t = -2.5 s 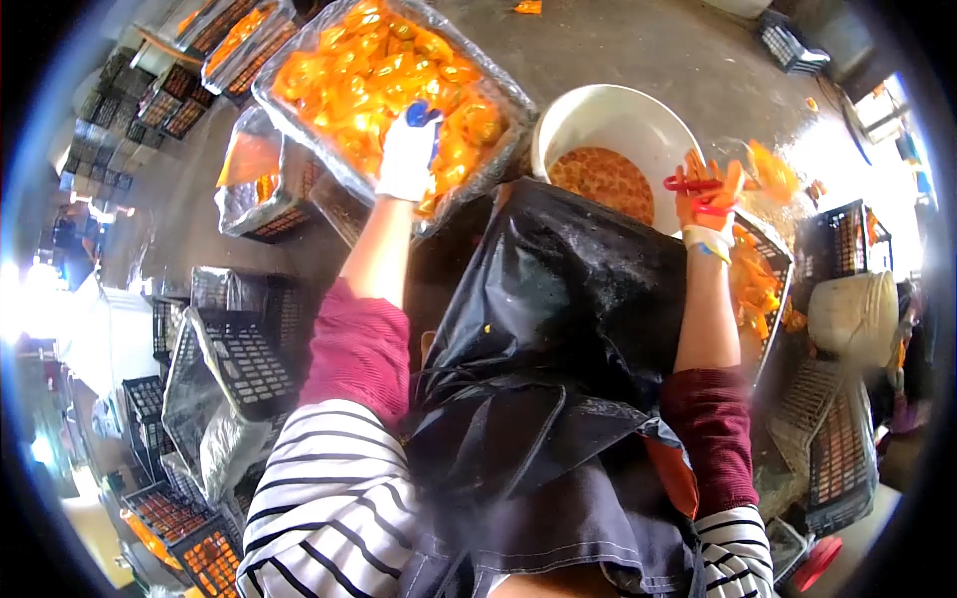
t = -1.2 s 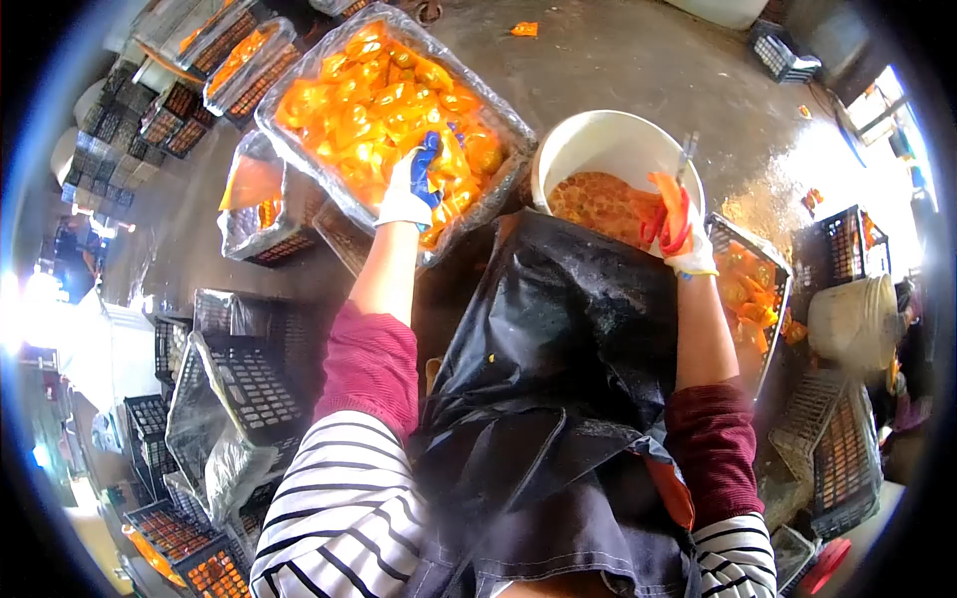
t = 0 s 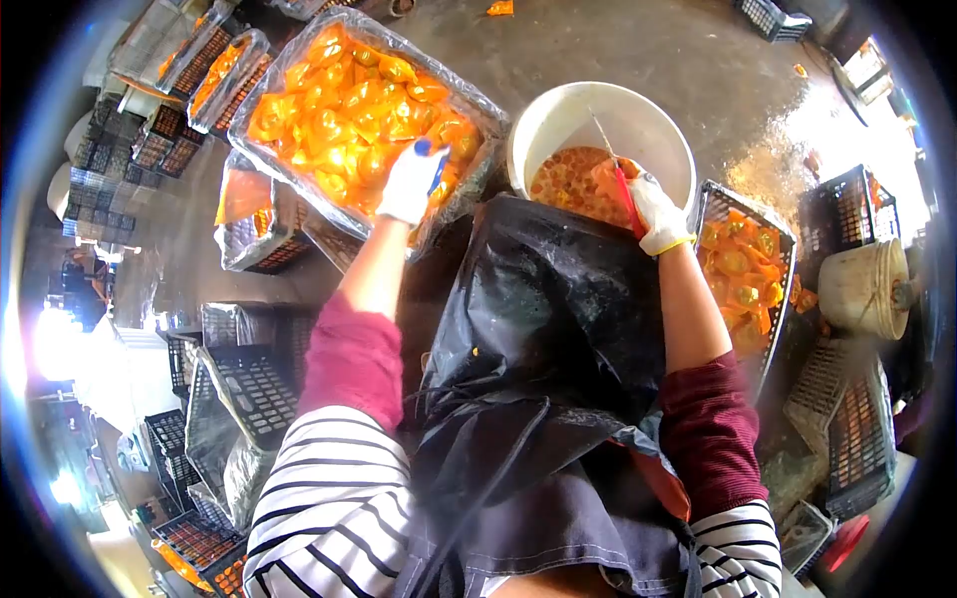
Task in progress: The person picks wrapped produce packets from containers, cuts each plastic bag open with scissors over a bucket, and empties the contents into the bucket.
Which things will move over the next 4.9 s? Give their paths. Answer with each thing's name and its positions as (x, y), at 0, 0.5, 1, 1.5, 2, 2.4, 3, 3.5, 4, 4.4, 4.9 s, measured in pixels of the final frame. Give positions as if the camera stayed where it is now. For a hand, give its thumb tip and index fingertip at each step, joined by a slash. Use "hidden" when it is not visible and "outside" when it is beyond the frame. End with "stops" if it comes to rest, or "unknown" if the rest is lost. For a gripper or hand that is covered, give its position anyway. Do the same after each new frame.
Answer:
red-handled scissors: (619, 175) (604, 176) (598, 185) (599, 183) (602, 185) (607, 178) (605, 180) (618, 170) (609, 172) stops
orange plastic produce packet: hidden hidden hidden (362, 159) (390, 135) (505, 114) (554, 106) (580, 102) (582, 111) (591, 125) (595, 114)
left hand: (454, 156)/(444, 146) (446, 194)/(428, 180) (457, 171)/(453, 168) (335, 148)/(356, 134) (391, 129)/(396, 126) (514, 117)/(501, 113) (550, 85)/(556, 100) (574, 112)/(573, 106) (569, 122)/(571, 113) (564, 132)/(571, 109) (581, 112)/(582, 105)
right hand: (610, 174)/(603, 166) (595, 183)/(601, 185) (596, 194)/(604, 194) (591, 192)/(601, 182) (592, 189)/(601, 178) (603, 185)/(609, 174) (596, 181)/(589, 165) (607, 171)/(602, 172) (601, 174)/(603, 170) (600, 175)/(600, 167) (599, 172)/(595, 176)

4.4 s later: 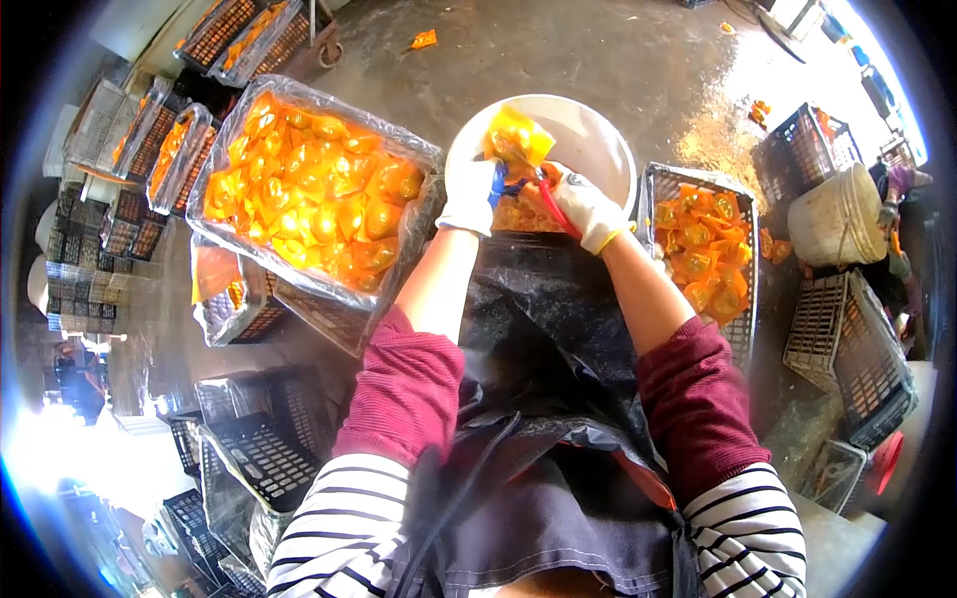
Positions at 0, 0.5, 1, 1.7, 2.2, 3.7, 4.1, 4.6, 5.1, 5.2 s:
red-handled scissors: (543, 185) (541, 182) (543, 185) (603, 181) (601, 173) (577, 170) (543, 191) (547, 177) (543, 184) (543, 184)
orange plastic produce packet: (517, 141) (517, 130) (517, 133) (616, 97) hidden hidden hidden hidden hidden hidden
orange plastic produce packet: hidden hidden hidden hidden (382, 209) (429, 161) (443, 153) (495, 126) (499, 136) (498, 135)
left hand: (493, 154)/(496, 130) (503, 132)/(504, 124) (500, 131)/(497, 134) (375, 174)/(379, 161) (399, 220)/(369, 204) (441, 165)/(433, 167) (451, 144)/(451, 132) (487, 125)/(488, 117) (494, 153)/(493, 132) (494, 154)/(494, 133)
right hand: (533, 188)/(532, 180) (531, 186)/(531, 189) (536, 191)/(532, 191) (603, 140)/(588, 135) (603, 147)/(583, 143) (577, 161)/(561, 160) (524, 199)/(522, 181) (538, 185)/(535, 184) stops

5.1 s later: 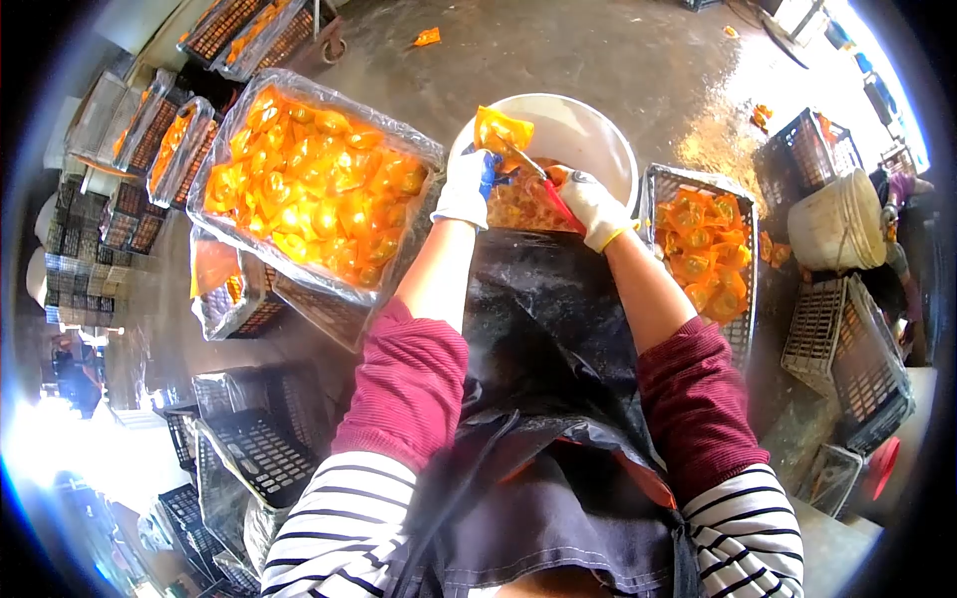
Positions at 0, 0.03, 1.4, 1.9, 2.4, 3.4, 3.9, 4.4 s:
red-handled scissors: (546, 182) (545, 182) (546, 170) (551, 181) (612, 178) (614, 174) (579, 186) (544, 191)
orange plastic produce packet: (502, 133) (502, 133) (524, 134) (524, 139) (621, 106) hidden hidden hidden
orange plastic produce packet: hidden hidden hidden hidden hidden (350, 225) (472, 140) (489, 143)
left hand: (498, 150)/(496, 129) (497, 151)/(497, 131) (515, 139)/(513, 125) (511, 134)/(503, 125) (393, 169)/(394, 153) (335, 222)/(338, 203) (446, 122)/(454, 116) (470, 126)/(480, 117)
right hand: (540, 188)/(539, 183) (539, 188)/(538, 182) (546, 179)/(535, 180) (542, 186)/(534, 180) (612, 137)/(599, 138) (618, 137)/(593, 140) (565, 163)/(554, 161) (532, 199)/(528, 190)

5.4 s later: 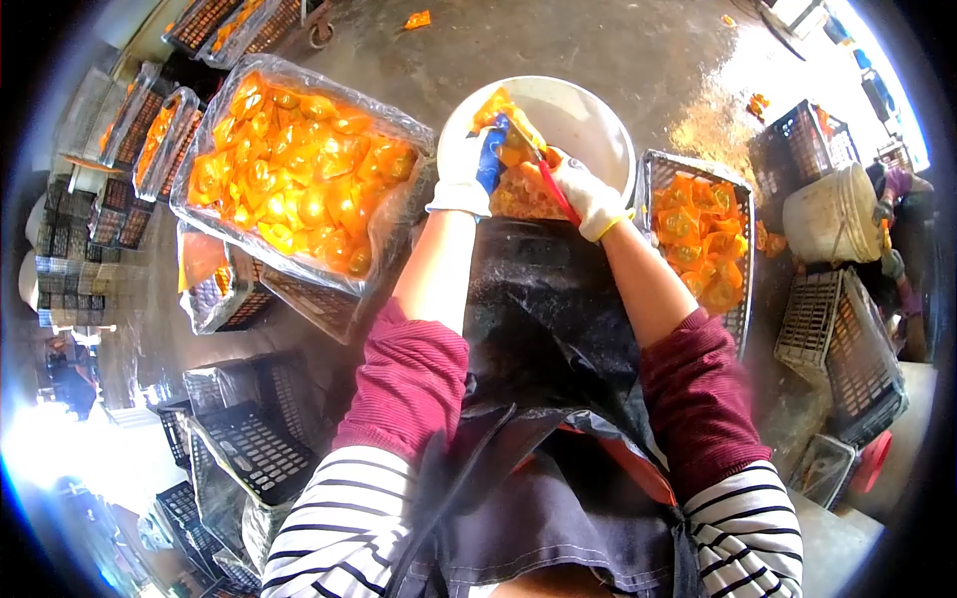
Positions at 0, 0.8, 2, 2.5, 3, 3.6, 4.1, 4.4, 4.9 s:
red-handled scissors: (544, 170) (547, 166) (554, 165) (550, 170) (635, 160) (610, 157) (581, 159) (551, 181) (538, 175)
orange plastic produce packet: (508, 126) (522, 139) (533, 131) (521, 132) (706, 196) hidden hidden hidden hidden
orange plastic produce packet: hidden hidden hidden hidden hidden (360, 231) (394, 140) (456, 130) (480, 118)
left hand: (503, 116)/(494, 105) (515, 139)/(505, 123) (519, 130)/(509, 106) (506, 145)/(498, 122) (363, 220)/(355, 215) (372, 243)/(363, 237) (384, 127)/(394, 121) (441, 108)/(453, 107) (466, 101)/(477, 101)
right hand: (525, 168)/(524, 162) (536, 166)/(538, 164) (540, 163)/(537, 161) (550, 157)/(541, 152) (657, 129)/(624, 127) (614, 156)/(591, 125) (577, 142)/(557, 145) (542, 181)/(536, 181) (525, 180)/(521, 178)

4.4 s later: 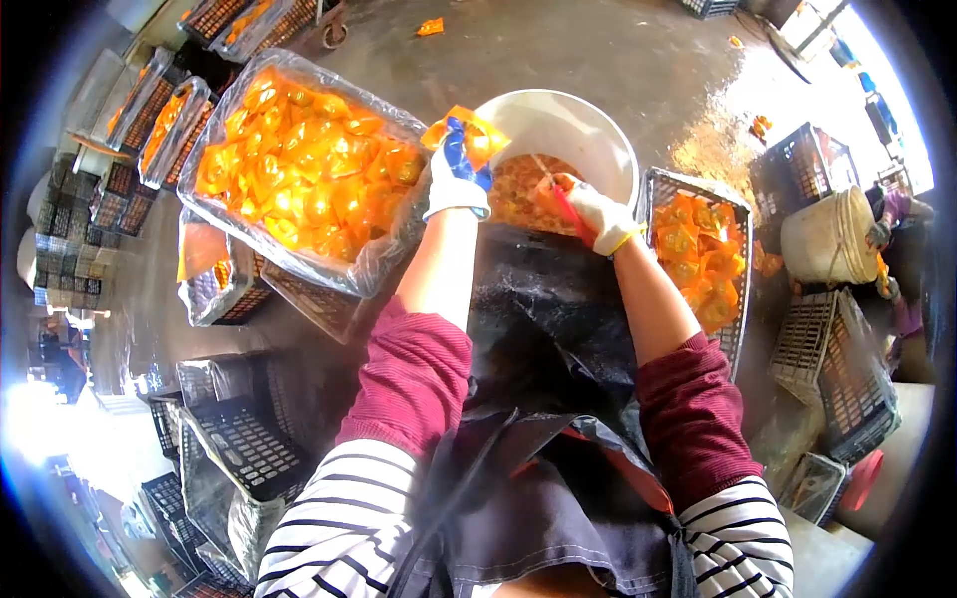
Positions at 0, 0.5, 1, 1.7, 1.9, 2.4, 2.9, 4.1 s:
red-handled scissors: (558, 193) (546, 187) (550, 178) (555, 177) (555, 176) (559, 179) (621, 176) (619, 172)
orange plastic produce packet: (468, 138) (492, 128) (508, 127) (527, 136) (526, 135) (529, 140) (629, 103) hidden
left hand: (455, 115)/(466, 115) (481, 110)/(490, 111) (517, 133)/(506, 115) (526, 155)/(518, 130) (525, 139)/(518, 123) (512, 138)/(508, 123) (611, 116)/(613, 95) (414, 169)/(420, 160)
right hand: (549, 192)/(542, 193) (533, 191)/(528, 188) (536, 180)/(534, 175) (540, 179)/(539, 176) (541, 178)/(537, 176) (550, 185)/(540, 181) (620, 148)/(605, 137) (629, 143)/(602, 143)

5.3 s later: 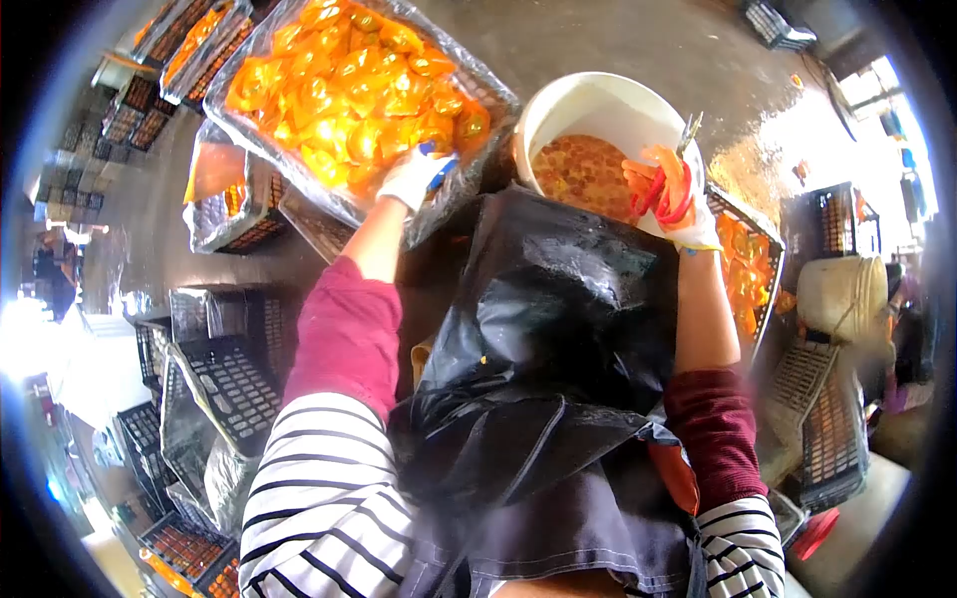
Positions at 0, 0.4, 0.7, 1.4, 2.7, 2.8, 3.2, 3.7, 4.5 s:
red-handled scissors: (674, 172) (669, 172) (667, 172) (652, 170) (637, 170) (639, 162) (628, 172) stops
orange plastic produce packet: (431, 147) (436, 145) (439, 124) (520, 82) (615, 102) (617, 100) (584, 91) (614, 116) (614, 124)
left hand: (452, 158)/(439, 151) (434, 144)/(435, 130) (425, 125)/(426, 105) (513, 67)/(512, 78) (603, 113)/(598, 96) (604, 112)/(605, 94) (576, 113)/(578, 94) (593, 119)/(594, 85) (584, 125)/(581, 129)
right hand: (672, 154)/(655, 149) (670, 165)/(651, 151) (671, 164)/(646, 156) (650, 158)/(631, 156) (623, 167)/(620, 162) (628, 169)/(623, 164) (611, 170)/(613, 159) (621, 168)/(618, 159) (612, 169)/(608, 164)

